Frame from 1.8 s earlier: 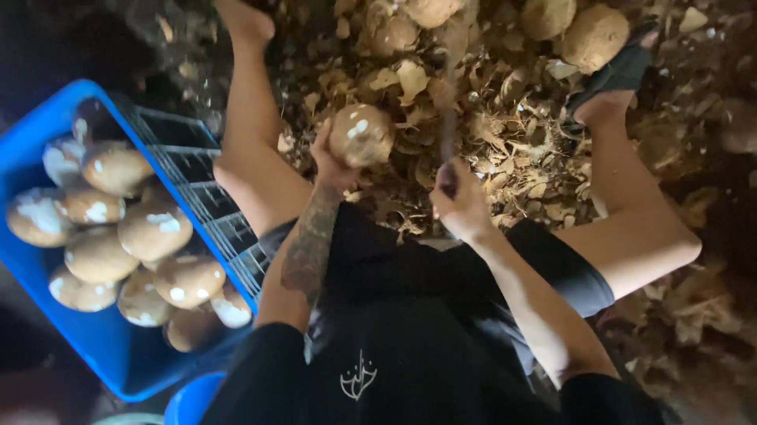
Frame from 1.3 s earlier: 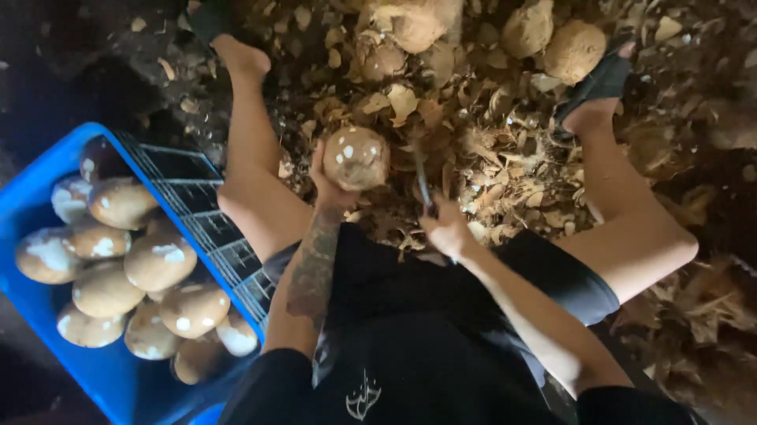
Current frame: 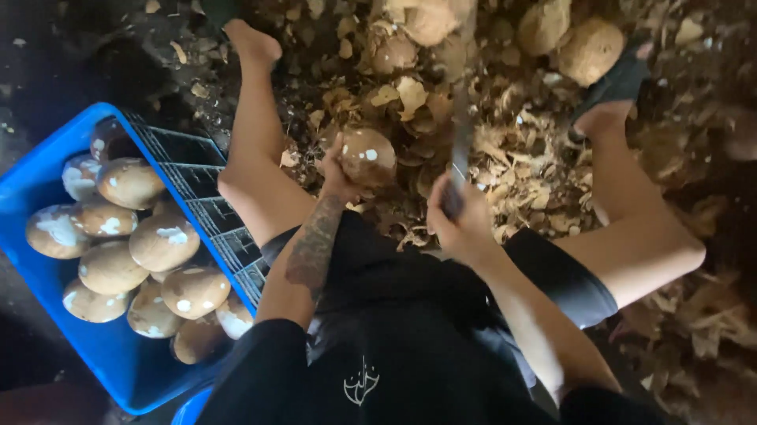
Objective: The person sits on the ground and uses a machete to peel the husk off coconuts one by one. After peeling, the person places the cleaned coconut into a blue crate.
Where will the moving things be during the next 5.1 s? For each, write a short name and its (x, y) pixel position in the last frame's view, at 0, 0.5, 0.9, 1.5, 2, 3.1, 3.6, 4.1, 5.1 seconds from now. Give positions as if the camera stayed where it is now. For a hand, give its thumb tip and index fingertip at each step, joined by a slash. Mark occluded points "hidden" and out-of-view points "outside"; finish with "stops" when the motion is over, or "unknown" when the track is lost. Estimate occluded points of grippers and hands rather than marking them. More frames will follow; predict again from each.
smooth brown coconut with white spots: (367, 157) (358, 136) (371, 152) (365, 148) (359, 150) (367, 148) (361, 154) (368, 162) (370, 160)
curved machete: (460, 139) (423, 157) (447, 231) (472, 222) (505, 199) (435, 154) (429, 169) (407, 158) (490, 235)
left hand: (340, 128)/(367, 135) (305, 131)/(350, 117) (349, 126)/(363, 137) (343, 124)/(357, 133) (343, 127)/(340, 142) (349, 125)/(355, 133) (331, 122)/(355, 125) (348, 128)/(366, 132) (359, 136)/(370, 145)
right hand: (428, 211)/(432, 210) (423, 215)/(421, 208) (415, 216)/(416, 217) (414, 216)/(418, 217) (422, 213)/(427, 218) (418, 214)/(427, 223) (420, 220)/(420, 211) (424, 220)/(420, 215) (428, 227)/(431, 225)

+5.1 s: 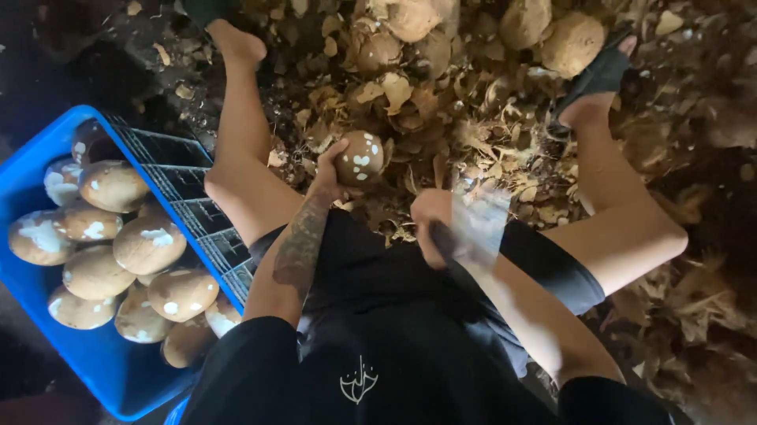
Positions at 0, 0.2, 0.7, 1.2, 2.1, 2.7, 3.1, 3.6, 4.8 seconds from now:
smooth brown coconut with white spots: (358, 158) (358, 165) (352, 157) (344, 147) (348, 160) (347, 147) (344, 137) (348, 150) (353, 145)
curved machete: (475, 227) (414, 191) (384, 174) (443, 144) (396, 186) (521, 187) (421, 158) (418, 180) (395, 148)
left hand: (346, 134)/(358, 144) (337, 146)/(356, 140) (345, 130)/(348, 134) (309, 130)/(345, 125) (345, 144)/(343, 140) (326, 125)/(341, 132) (314, 126)/(337, 122) (316, 125)/(341, 122) (329, 124)/(349, 127)
right hand: (415, 221)/(417, 219) (418, 220)/(419, 229) (416, 232)/(418, 229) (415, 207)/(419, 198) (424, 214)/(423, 216) (414, 219)/(424, 218) (422, 208)/(425, 216) (421, 225)/(426, 233) (412, 213)/(413, 202)

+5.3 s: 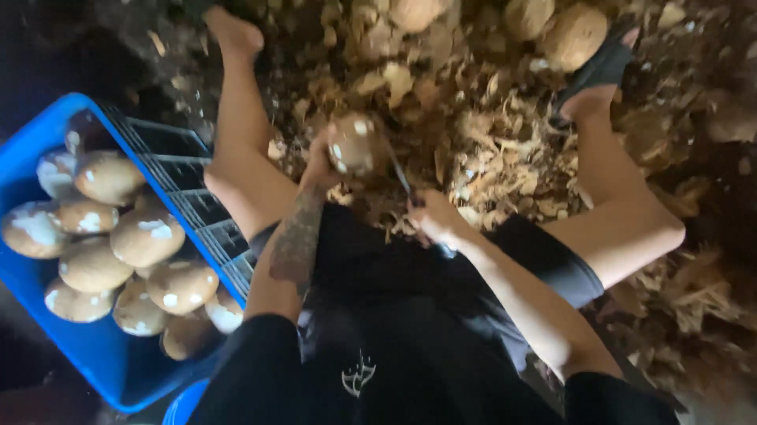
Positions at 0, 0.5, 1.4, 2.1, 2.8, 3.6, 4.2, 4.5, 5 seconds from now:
smooth brown coconut with white spots: (355, 144) (344, 146) (341, 140) (357, 143) (363, 163) (353, 139) (358, 150) (355, 153) (349, 153)
curved machete: (397, 171) (420, 171) (409, 166) (398, 179) (444, 144) (394, 185) (408, 194) (425, 156) (432, 170)
left hand: (336, 127)/(350, 128) (313, 128)/(337, 125) (305, 120)/(333, 114) (328, 126)/(348, 121) (340, 139)/(359, 137) (324, 131)/(338, 114) (334, 129)/(358, 136) (328, 124)/(353, 129) (313, 136)/(340, 130)
right hand: (411, 227)/(413, 230) (402, 216)/(405, 219) (405, 223)/(410, 227) (419, 232)/(421, 235) (437, 213)/(435, 212) (399, 246)/(403, 249) (423, 244)/(419, 248) (425, 229)/(427, 231) (432, 235)/(431, 240)

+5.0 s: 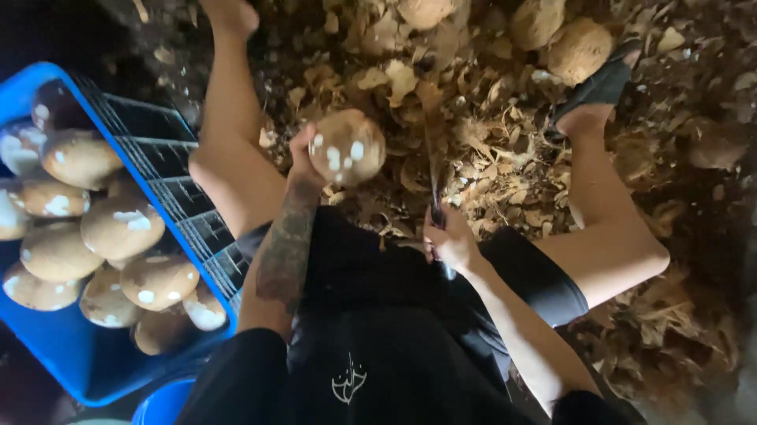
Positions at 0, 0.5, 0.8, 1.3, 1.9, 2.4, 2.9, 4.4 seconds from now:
curved machete: (433, 175) (430, 219) (453, 183) (412, 161) (385, 198) (372, 204) (405, 170) (396, 176)
left hand: (313, 126)/(340, 122) (320, 130)/(347, 126) (334, 112)/(316, 135) (323, 123)/(345, 125) (342, 124)/(360, 133) (337, 122)/(356, 129) (328, 124)/(344, 131) (316, 116)/(342, 123)
right hand: (427, 241)/(426, 246) (421, 235)/(421, 238) (403, 233)/(407, 239) (407, 229)/(405, 229) (385, 231)/(394, 226) (397, 239)/(397, 216) (398, 223)/(400, 207) (402, 221)/(404, 208)

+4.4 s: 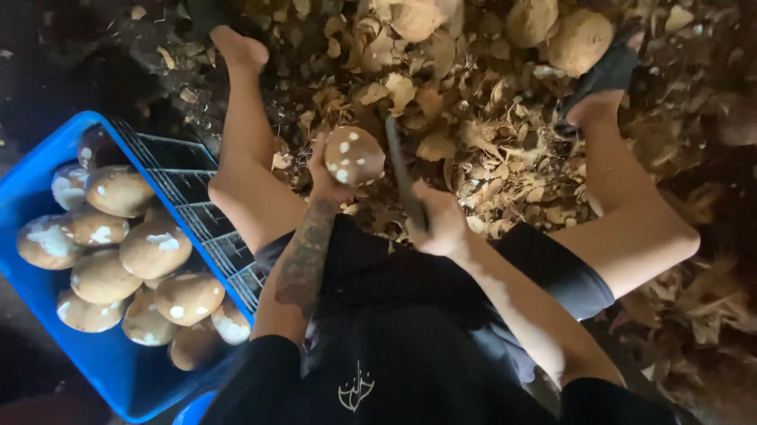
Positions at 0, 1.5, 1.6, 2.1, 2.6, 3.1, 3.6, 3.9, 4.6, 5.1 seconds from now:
smooth brown coconut with white spots: (352, 156) (364, 159) (367, 162) (372, 164) (369, 161) (369, 160) (368, 161) (369, 167) (374, 166) (284, 149)
curved machete: (400, 171) (439, 128) (420, 157) (394, 187) (389, 158) (385, 178) (440, 128) (470, 137) (485, 145) hidden
left hand: (320, 123)/(348, 128) (339, 135)/(367, 140) (347, 135)/(369, 142) (351, 138)/(376, 146) (347, 137)/(370, 143) (346, 135)/(368, 143) (342, 137)/(365, 140) (349, 143)/(369, 150) (356, 140)/(372, 148) (245, 154)/(254, 129)
right hand: (409, 215)/(410, 202) (419, 185)/(420, 188) (411, 201)/(410, 202) (406, 206)/(403, 201) (401, 200)/(400, 198) (404, 200)/(401, 193) (428, 167)/(445, 149) (446, 172)/(470, 149) (427, 146)/(427, 139) (314, 164)/(313, 120)

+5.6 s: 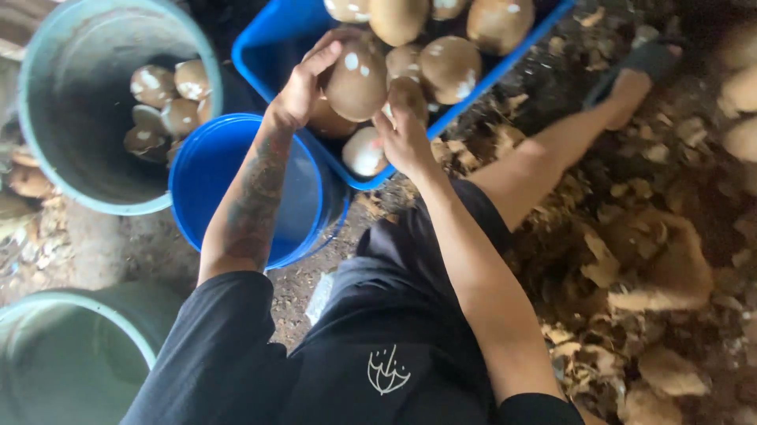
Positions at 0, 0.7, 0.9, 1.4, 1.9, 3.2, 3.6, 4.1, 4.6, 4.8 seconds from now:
smooth brown coconut with white spots: (356, 80) (287, 59) (292, 56) (299, 40) stops
curved machete: hidden hidden hidden hidden (510, 342) outside outside outside outside outside
fibrous tan coconut: (651, 416) (651, 416) (651, 416) (651, 416) (651, 416) (651, 416) (626, 384) (617, 383) (549, 235) (529, 219)
left hand: (340, 45)/(363, 33) (273, 42)/(286, 35) (284, 58)/(291, 49) (413, 19)/(409, 6) (530, 248)/(526, 243) outside (602, 379)/(624, 414) (607, 389)/(641, 383) (586, 212)/(573, 213) (547, 186)/(541, 201)
right hand: (374, 105)/(375, 82) (362, 120)/(352, 82) (372, 113)/(368, 86) (575, 136)/(576, 110) (514, 348)/(510, 349) (600, 424)/outside (587, 408)/(582, 420) outside outside outside

